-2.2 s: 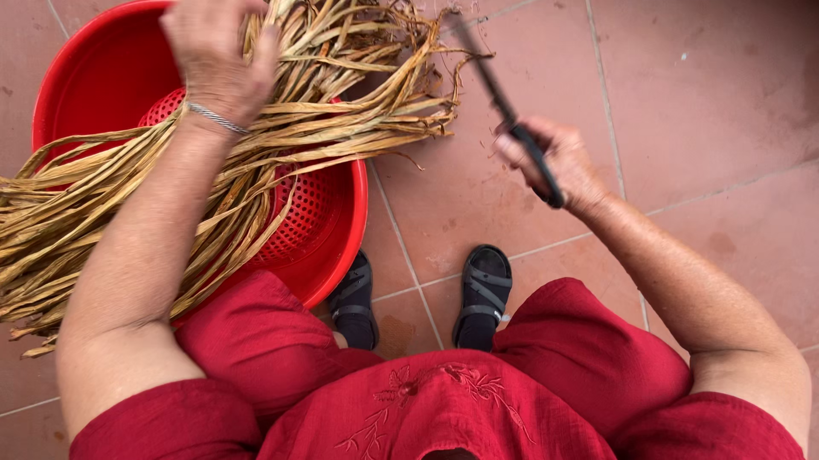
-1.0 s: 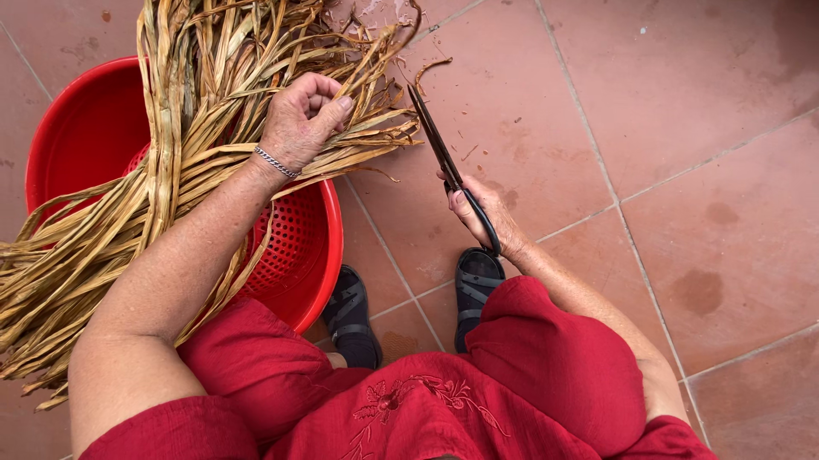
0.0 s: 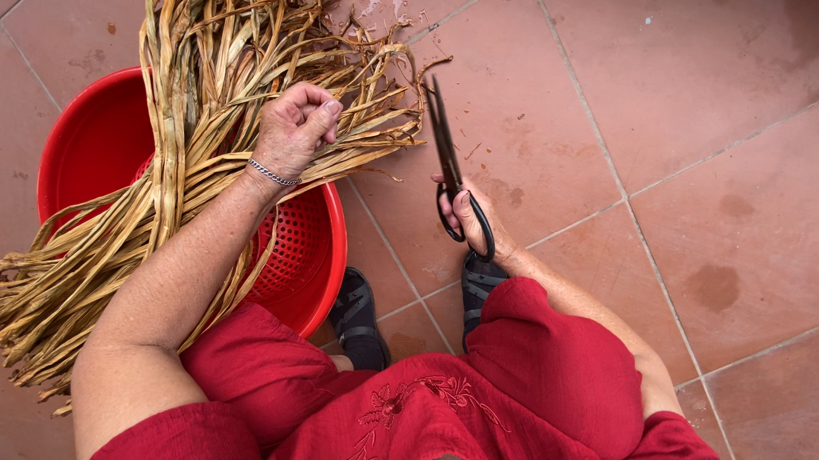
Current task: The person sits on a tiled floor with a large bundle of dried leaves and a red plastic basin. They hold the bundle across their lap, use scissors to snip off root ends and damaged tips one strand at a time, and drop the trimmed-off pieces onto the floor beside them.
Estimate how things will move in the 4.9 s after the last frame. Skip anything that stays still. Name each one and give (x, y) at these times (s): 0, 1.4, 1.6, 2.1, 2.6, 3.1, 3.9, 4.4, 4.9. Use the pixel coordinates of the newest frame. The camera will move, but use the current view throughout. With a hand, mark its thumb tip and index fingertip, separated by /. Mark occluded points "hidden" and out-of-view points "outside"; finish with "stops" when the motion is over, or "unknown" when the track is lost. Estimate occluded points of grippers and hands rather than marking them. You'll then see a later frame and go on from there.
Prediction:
black-handled scissors: (453, 181) (464, 182) (458, 189) (443, 187) (445, 187) (432, 189) (436, 195) (452, 188) (474, 171)
left hand: (335, 106)/(335, 110) (356, 106)/(348, 100) (355, 116)/(357, 102) (362, 131)/(361, 115) (363, 138)/(362, 114) (350, 137)/(357, 127) (351, 131)/(346, 122) (359, 146)/(357, 135) (355, 128)/(355, 118)
right hand: (461, 194)/(436, 177) (462, 192)/(448, 184) (454, 211)/(446, 177) (443, 202)/(430, 180) (451, 207)/(432, 180) (451, 200)/(412, 174) (442, 214)/(420, 186) (467, 200)/(434, 180) (485, 178)/(453, 179)

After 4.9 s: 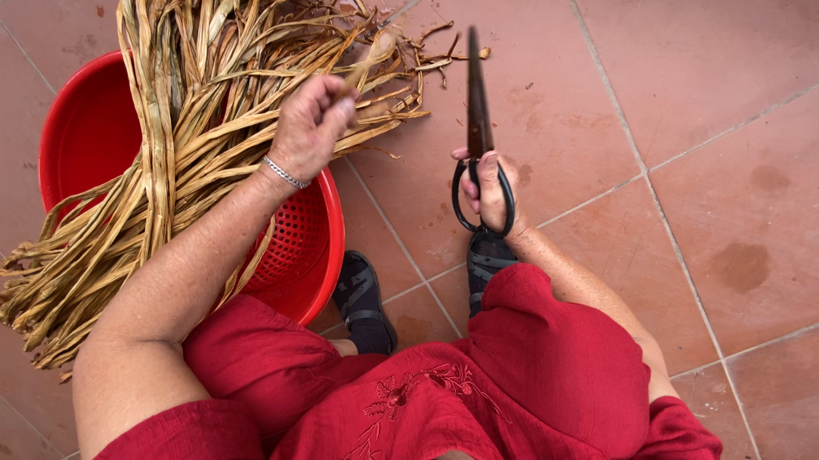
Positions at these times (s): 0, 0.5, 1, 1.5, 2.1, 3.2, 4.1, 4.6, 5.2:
black-handled scissors: (480, 147) (455, 181) (427, 172) (430, 161) (449, 164) (431, 198) (426, 187) (455, 183) (457, 175)
left hand: (353, 105)/(352, 95) (340, 92)/(334, 77) (332, 89)/(342, 90) (363, 105)/(359, 103) (357, 93)/(347, 95) (349, 112)/(348, 106) (367, 131)/(365, 123) (368, 134)/(360, 114) (370, 129)/(369, 119)
right hand: (490, 154)/(457, 157) (458, 188)/(440, 185) (429, 175)/(418, 180) (424, 181)/(430, 151) (444, 175)/(435, 175) (433, 217)/(418, 197) (428, 201)/(417, 190) (458, 184)/(437, 189) (466, 173)/(438, 174)

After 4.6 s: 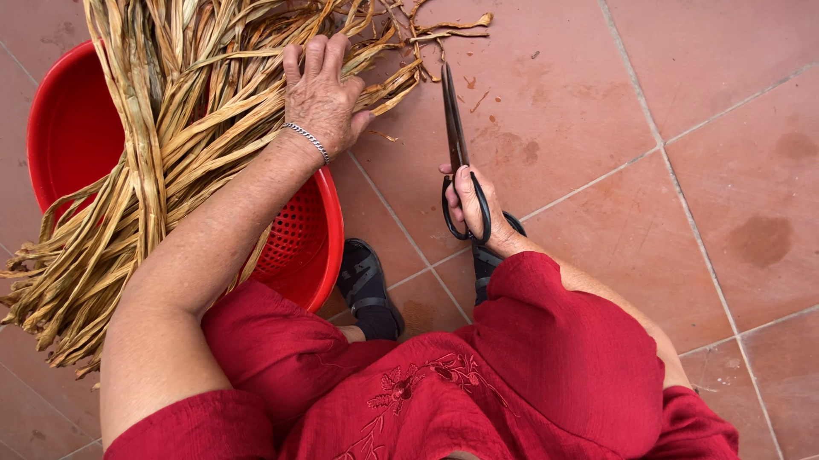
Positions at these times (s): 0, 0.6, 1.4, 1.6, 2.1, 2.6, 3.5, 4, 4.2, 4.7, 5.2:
black-handled scissors: (459, 162) (460, 155) (483, 160) (450, 202) (432, 214) (446, 191) (484, 169) (488, 157) (486, 157) (485, 152) (457, 165)
bundle of long dried leaves: (177, 143) (177, 142) (173, 140) (173, 145) (172, 147) (173, 146) (173, 159) stops
left hand: (366, 115)/(356, 93) (367, 109)/(365, 99) (338, 111)/(342, 75) (331, 138)/(321, 135) (334, 136)/(329, 137) (361, 151)/(355, 150) (414, 85)/(426, 72) (401, 127)/(421, 109) (408, 125)/(423, 111) (340, 61)/(345, 61) (321, 78)/(319, 84)
right hand: (461, 164)/(440, 170) (470, 153)/(441, 154) (491, 173)/(467, 167) (457, 211)/(437, 201) (443, 217)/(424, 205) (452, 199)/(434, 205) (490, 171)/(465, 166) (501, 158)/(467, 157) (491, 159)/(468, 166) (487, 159)/(466, 156) (459, 183)/(441, 165)

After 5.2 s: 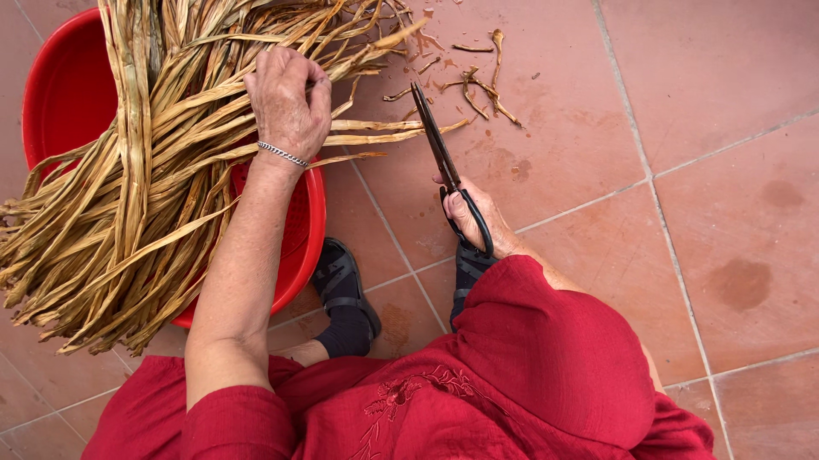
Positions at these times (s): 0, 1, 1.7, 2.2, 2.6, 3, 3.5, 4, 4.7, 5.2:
black-handled scissors: (450, 176) (460, 149) (423, 189) (430, 187) (448, 175) (447, 155) (459, 160) (423, 183) (417, 172) (443, 161)
left hand: (325, 75)/(323, 80) (341, 112)/(339, 108) (343, 137)/(338, 133) (351, 96)/(356, 96) (355, 122)/(357, 121) (354, 127)/(357, 126) (338, 101)/(338, 92) (338, 92)/(335, 88) (353, 111)/(353, 105) (342, 69)/(325, 52)
right hand: (449, 193)/(435, 175) (471, 159)/(445, 146) (431, 191)/(412, 196) (445, 179)/(413, 194) (464, 171)/(428, 177) (455, 154)/(430, 167) (461, 171)/(440, 171) (425, 194)/(420, 172) (411, 187)/(416, 183) (442, 169)/(428, 171)

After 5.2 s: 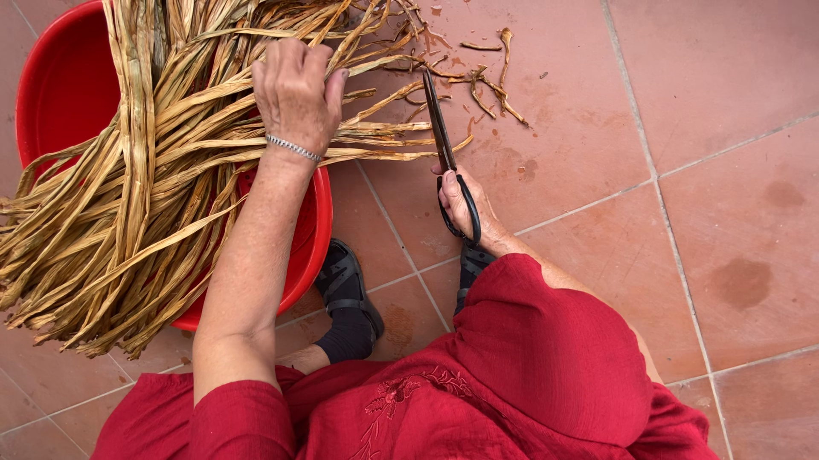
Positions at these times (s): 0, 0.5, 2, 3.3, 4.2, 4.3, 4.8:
black-handled scissors: (447, 160) (444, 166) (452, 145) (429, 183) (455, 162) (452, 163) (461, 140)
left hand: (347, 66)/(330, 49) (351, 50)/(348, 44) (352, 93)/(352, 90) (368, 78)/(361, 74) (381, 78)/(375, 69) (378, 75)/(374, 67) (383, 96)/(376, 90)
right hand: (447, 168)/(431, 170) (445, 173)/(431, 166) (449, 163)/(436, 156) (437, 194)/(428, 181) (462, 182)/(442, 161) (457, 182)/(440, 155) (457, 158)/(451, 138)

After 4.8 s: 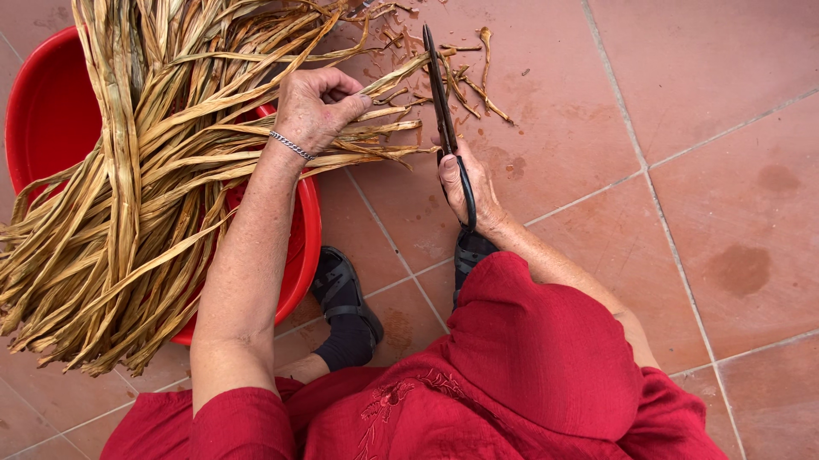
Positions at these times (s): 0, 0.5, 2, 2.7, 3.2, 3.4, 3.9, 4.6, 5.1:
black-handled scissors: (449, 141) (459, 150) (414, 172) (410, 170) (481, 113) (444, 147) (431, 145) (482, 118) (445, 190)
bundle of long dried leaves: (154, 153) (153, 154) (153, 156) (152, 155) (154, 154) (155, 153) (154, 154) (162, 216) hidden
left hand: (368, 101)/(361, 96) (373, 153)/(362, 135) (339, 114)/(337, 107) (348, 128)/(348, 122) (344, 130)/(340, 123) (330, 81)/(326, 72) (334, 100)/(332, 100) (371, 69)/(364, 57) unknown
right hand: (445, 159)/(439, 139) (450, 164)/(443, 156) (417, 188)/(408, 184) (428, 170)/(402, 192) (501, 113)/(462, 117) (463, 141)/(425, 156) (440, 152)/(430, 173) (475, 132)/(466, 121) (454, 212)/(436, 183)

